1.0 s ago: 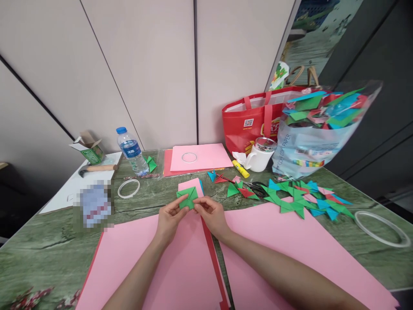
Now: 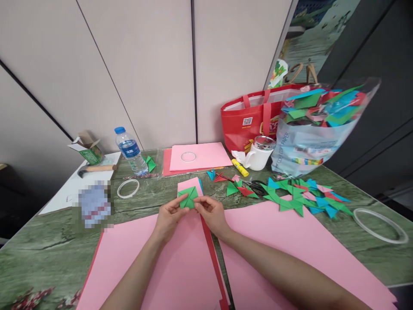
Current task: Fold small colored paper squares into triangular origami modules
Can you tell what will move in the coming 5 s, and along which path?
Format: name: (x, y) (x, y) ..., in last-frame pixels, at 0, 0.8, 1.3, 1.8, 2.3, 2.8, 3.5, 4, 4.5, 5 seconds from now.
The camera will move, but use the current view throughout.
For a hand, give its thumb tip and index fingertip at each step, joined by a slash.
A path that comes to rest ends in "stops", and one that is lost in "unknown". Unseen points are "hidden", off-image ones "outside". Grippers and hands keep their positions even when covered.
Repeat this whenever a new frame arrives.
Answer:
green origami paper: (188, 197) (189, 200) (185, 199) (185, 199) (188, 205) (190, 207) stops
right hand: (196, 205)/(194, 203) (193, 211)/(194, 205) (195, 207)/(193, 202) (195, 206)/(192, 203) (196, 203)/(198, 195) (195, 204)/(196, 201) (194, 205)/(197, 204) stops

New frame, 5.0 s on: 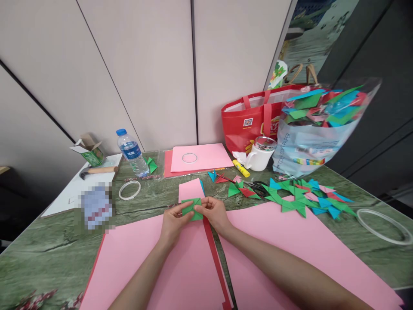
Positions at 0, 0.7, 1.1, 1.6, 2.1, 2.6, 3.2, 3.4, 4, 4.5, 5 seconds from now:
left hand: (195, 212)/(192, 202) (194, 211)/(191, 204) (192, 210)/(189, 208) (192, 211)/(191, 202) (187, 207)/(185, 201) (185, 206)/(183, 199) (191, 212)/(191, 209) (192, 211)/(192, 208) (187, 205)/(184, 195) (191, 210)/(190, 201) (188, 208)/(187, 207)
right hand: (195, 207)/(199, 206) (194, 207)/(200, 206) (193, 209)/(198, 208) (196, 203)/(199, 208) (192, 208)/(194, 212) (192, 210)/(192, 210) (197, 206)/(194, 200) (196, 204)/(195, 196) (194, 209)/(196, 207) (195, 207)/(193, 203) (198, 206)/(197, 205)

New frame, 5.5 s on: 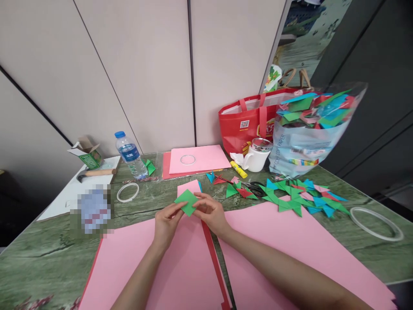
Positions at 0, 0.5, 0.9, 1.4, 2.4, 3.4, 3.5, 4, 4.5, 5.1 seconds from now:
green origami paper: (187, 202) (189, 201) (190, 199) (189, 199) (189, 203) (189, 203) (187, 203) (189, 204) (191, 205) (193, 211)
left hand: (185, 211)/(188, 204) (187, 212)/(190, 207) (189, 212)/(189, 210) (190, 211)/(188, 205) (190, 212)/(187, 207) (189, 210)/(180, 202) (189, 209)/(180, 201) (188, 212)/(186, 203) (188, 212)/(190, 204) (191, 213)/(190, 214)

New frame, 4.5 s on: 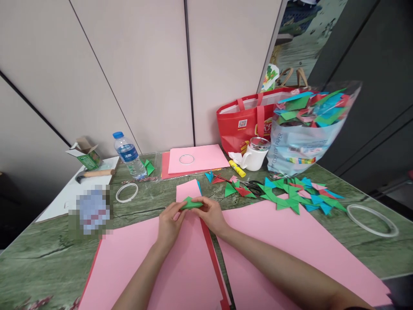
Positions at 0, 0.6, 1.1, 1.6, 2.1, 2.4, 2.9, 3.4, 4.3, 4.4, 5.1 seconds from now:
green origami paper: (190, 204) (192, 210) (190, 209) (187, 201) (183, 198) (183, 199) (183, 203) (184, 204) (185, 204) (185, 204) (189, 206)
left hand: (187, 211)/(189, 203) (190, 212)/(189, 213) (190, 209)/(189, 213) (189, 206)/(190, 213) (184, 205)/(185, 211) (184, 206)/(184, 205) (185, 208)/(187, 206) (185, 208)/(187, 208) (186, 210)/(190, 209) (186, 210)/(190, 211) (194, 212)/(195, 215)
right hand: (192, 210)/(192, 202) (191, 211)/(194, 209) (193, 202)/(195, 208) (191, 201)/(190, 200) (186, 209)/(183, 201) (187, 207)/(184, 203) (188, 206)/(185, 204) (189, 207)/(188, 204) (191, 204)/(188, 204) (191, 205)/(188, 204) (192, 205)/(191, 209)

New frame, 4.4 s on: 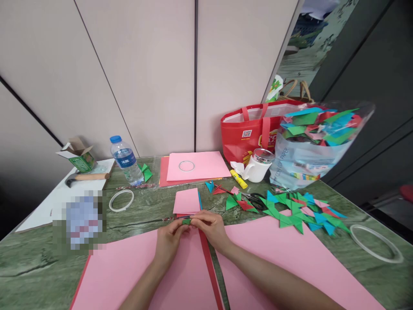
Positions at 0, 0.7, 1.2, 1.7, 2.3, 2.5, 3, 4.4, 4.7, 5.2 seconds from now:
green origami paper: (187, 221) (191, 224) (190, 226) (191, 226) (189, 220) (189, 220) hidden (241, 187) stops
small pink paper square: (187, 201) (187, 201) (187, 201) (187, 201) (187, 201) (187, 201) (188, 201) (193, 211) (191, 209) (188, 213)
left hand: (187, 226)/(191, 227) (196, 229)/(197, 232) (195, 231)/(196, 232) (194, 231)/(197, 239) (192, 226)/(196, 234) (191, 226)/(194, 235) (183, 210)/(184, 198) (178, 211)/(185, 212) (179, 217)/(182, 202) (189, 228)/(186, 209)
right hand: (193, 221)/(190, 220) (194, 221)/(192, 225) (193, 224)/(192, 223) (192, 227)/(190, 229) (194, 221)/(193, 223) (194, 220)/(196, 228) (216, 205)/(211, 207) (199, 223)/(205, 195) (196, 221)/(192, 209) (193, 226)/(189, 215)

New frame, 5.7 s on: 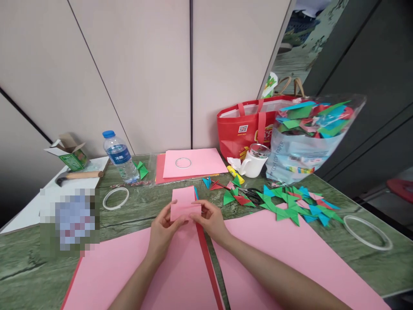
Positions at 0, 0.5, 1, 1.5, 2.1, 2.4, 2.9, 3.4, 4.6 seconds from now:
small pink paper square: (186, 211) (186, 214) (186, 215) (186, 215) (185, 216) (185, 215) (187, 216) (187, 219) (187, 220)
left hand: (184, 216)/(177, 199) (181, 215)/(182, 212) (181, 215)/(181, 214) (181, 215)/(180, 217) (181, 215)/(179, 217) (181, 215)/(179, 216) (182, 216)/(180, 218) (185, 218)/(182, 220) (190, 225)/(189, 205)
right hand: (192, 215)/(193, 203) (192, 215)/(192, 207) (191, 216)/(192, 208) (191, 216)/(192, 210) (191, 216)/(192, 209) (191, 215)/(192, 208) (192, 216)/(190, 209) (191, 215)/(189, 213) (192, 215)/(191, 214)

